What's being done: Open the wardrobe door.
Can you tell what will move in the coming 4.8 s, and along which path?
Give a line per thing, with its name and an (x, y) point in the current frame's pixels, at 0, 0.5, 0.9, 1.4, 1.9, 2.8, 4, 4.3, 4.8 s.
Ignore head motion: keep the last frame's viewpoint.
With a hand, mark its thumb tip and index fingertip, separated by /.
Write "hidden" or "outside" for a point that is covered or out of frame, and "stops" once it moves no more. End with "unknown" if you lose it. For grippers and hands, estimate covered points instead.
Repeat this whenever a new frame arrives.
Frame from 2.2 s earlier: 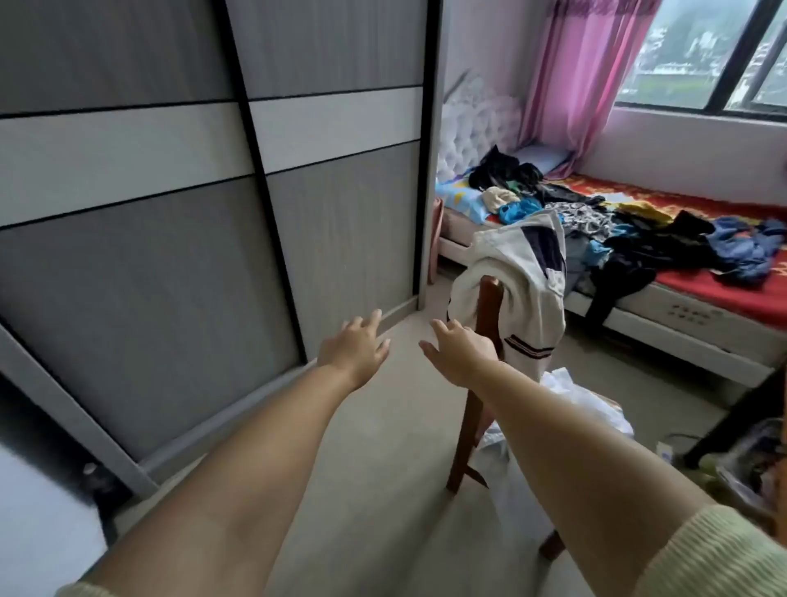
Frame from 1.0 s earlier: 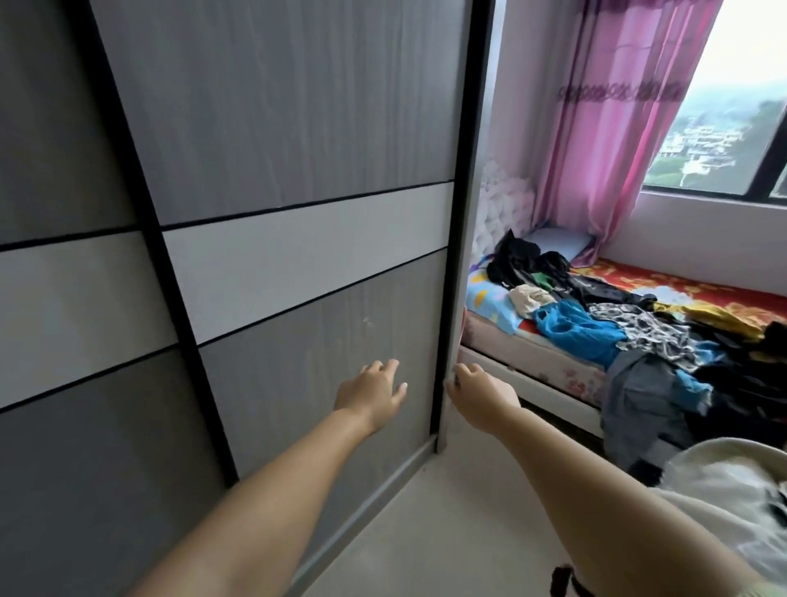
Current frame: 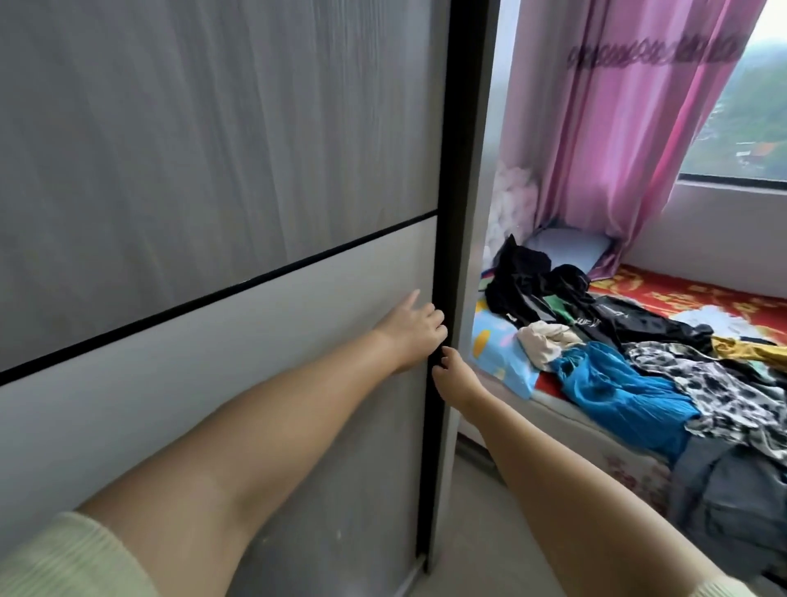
gray sliding wardrobe door with white band: (246, 351) (284, 331) (222, 371) outside hidden hidden hidden hidden hidden
left hand: (422, 331)/(436, 322) (430, 311)/(436, 299) (395, 332)/(401, 317) (279, 413)/(280, 395) (60, 570)/(63, 533) outside (116, 491)/(109, 515) (254, 416)/(250, 437) (441, 446)/(433, 458)
right hand: (436, 370)/(445, 348) (429, 357)/(433, 338) (402, 372)/(403, 356) (289, 446)/(283, 447) outside outside (196, 432)/(213, 446) (300, 394)/(311, 401) (484, 447)/(491, 454)

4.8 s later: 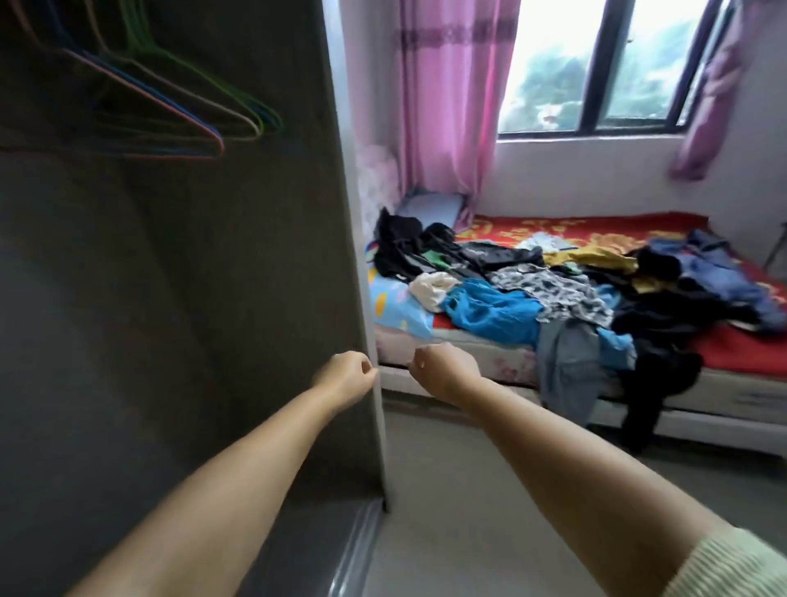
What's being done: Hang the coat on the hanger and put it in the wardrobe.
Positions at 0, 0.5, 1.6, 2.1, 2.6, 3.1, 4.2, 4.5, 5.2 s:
white coat with navy collar: hidden outside outside outside hidden outside (702, 596) (653, 591) (496, 562)
left hand: (378, 368)/(375, 380) (682, 518)/(667, 525) outside outside outside (742, 546)/(683, 468) (591, 484)/(568, 497) (511, 370)/(520, 367) (536, 471)/(565, 460)
right hand: (411, 358)/(417, 364) (733, 522)/(745, 535) outside unknown

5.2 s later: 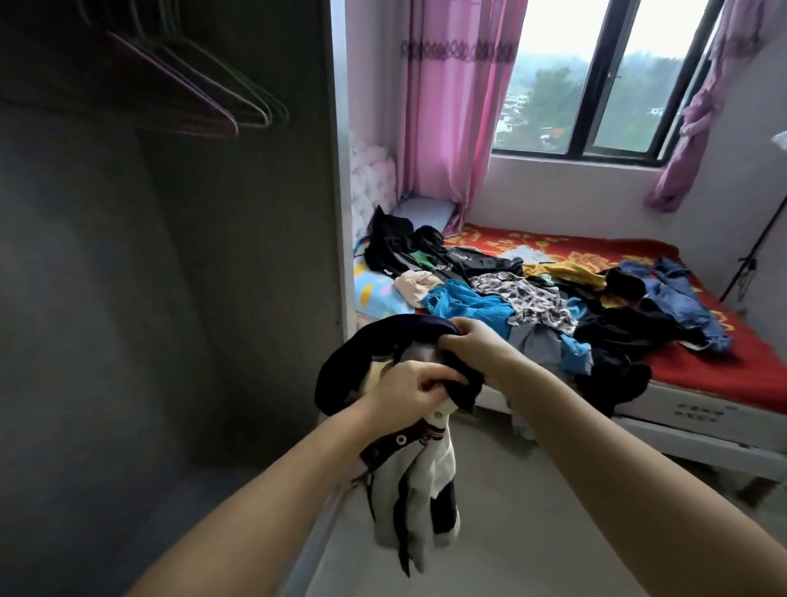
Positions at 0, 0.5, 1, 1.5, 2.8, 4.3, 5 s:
white coat with navy collar: (412, 455) (370, 442) (259, 378) (137, 384) (142, 336) (242, 459) (296, 471)
lime green hanger: hidden hidden outside outside (25, 34) (240, 201) (265, 339)
left hand: (445, 387)/(467, 382) (298, 429)/(305, 441) (175, 299)/(165, 306) (41, 309)/(48, 306) (49, 271)/(50, 273) (123, 253)/(112, 254) (71, 346)/(63, 341)
right hand: (442, 343)/(433, 343) (357, 285)/(348, 287) (305, 296)/(308, 305) outside (39, 19)/(27, 4) (314, 202)/(277, 240) (280, 335)/(303, 375)

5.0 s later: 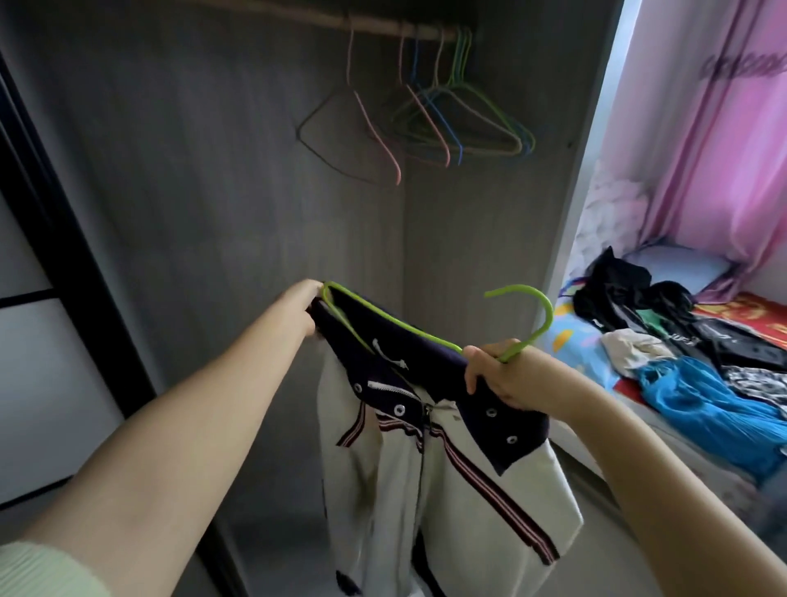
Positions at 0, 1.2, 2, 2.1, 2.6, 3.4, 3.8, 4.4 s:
white coat with navy collar: (437, 474) (482, 512) (426, 449) (413, 429) (289, 277) (219, 243) (199, 244) (222, 318)
lime green hanger: (449, 345) (458, 383) (407, 317) (386, 302) (220, 145) (103, 47) (90, 63) hidden
left hand: (327, 302)/(324, 297) (400, 360)/(396, 367) (396, 299)/(375, 321) (380, 285)/(359, 307) (232, 198)/(241, 198) (121, 155)/(103, 155) (98, 158)/(71, 150) (388, 271)/(390, 261)
right hand: (462, 346)/(471, 390) (434, 368)/(454, 395) (423, 324)/(419, 339) (425, 320)/(418, 340) (250, 163)/(231, 162) (126, 80)/(101, 61) (106, 58)/(96, 63) (427, 294)/(421, 299)

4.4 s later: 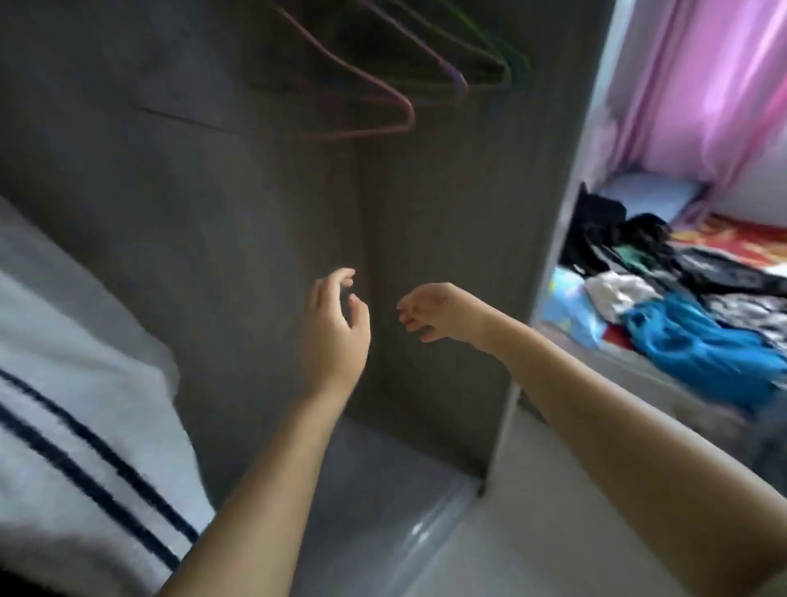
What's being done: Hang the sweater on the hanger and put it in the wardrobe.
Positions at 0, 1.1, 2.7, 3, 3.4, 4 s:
fluffy cream sweater: hidden outside outside (588, 582) (560, 476) (622, 472)
left hand: (352, 294)/(353, 274) outside (628, 507)/(642, 522) (647, 461)/(708, 484) (559, 313)/(626, 331) (559, 342)/(541, 375)
right hand: (409, 310)/(402, 313) outside outside (763, 571)/(773, 548) (622, 415)/(616, 426) (550, 304)/(548, 323)

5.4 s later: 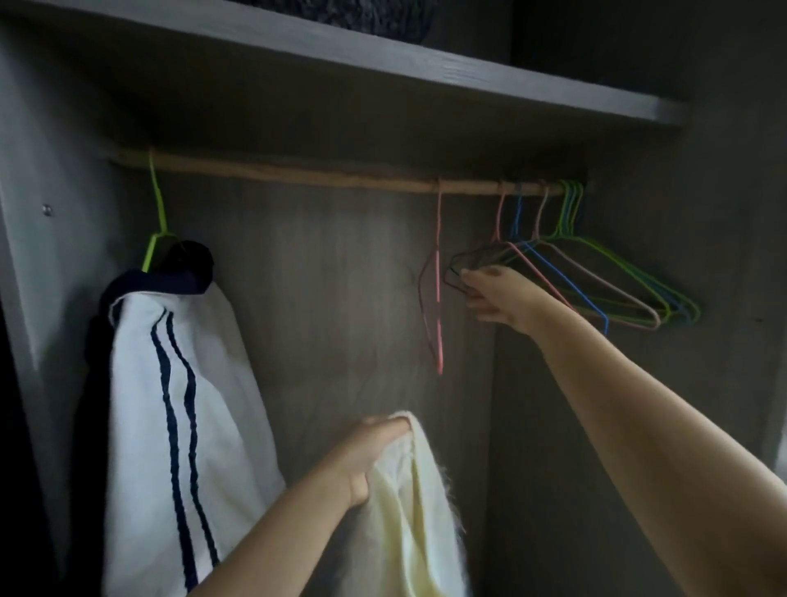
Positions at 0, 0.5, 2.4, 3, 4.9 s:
pink hanger: (434, 302) (446, 291) outside outside hidden
fluffy cream sweater: (408, 517) (367, 498) outside outside hidden
left hand: (412, 425)/(417, 431) (379, 416)/(385, 422) (497, 557)/(528, 568) outside unknown
right hand: (463, 273)/(465, 280) (438, 235)/(434, 241) outside outside unknown

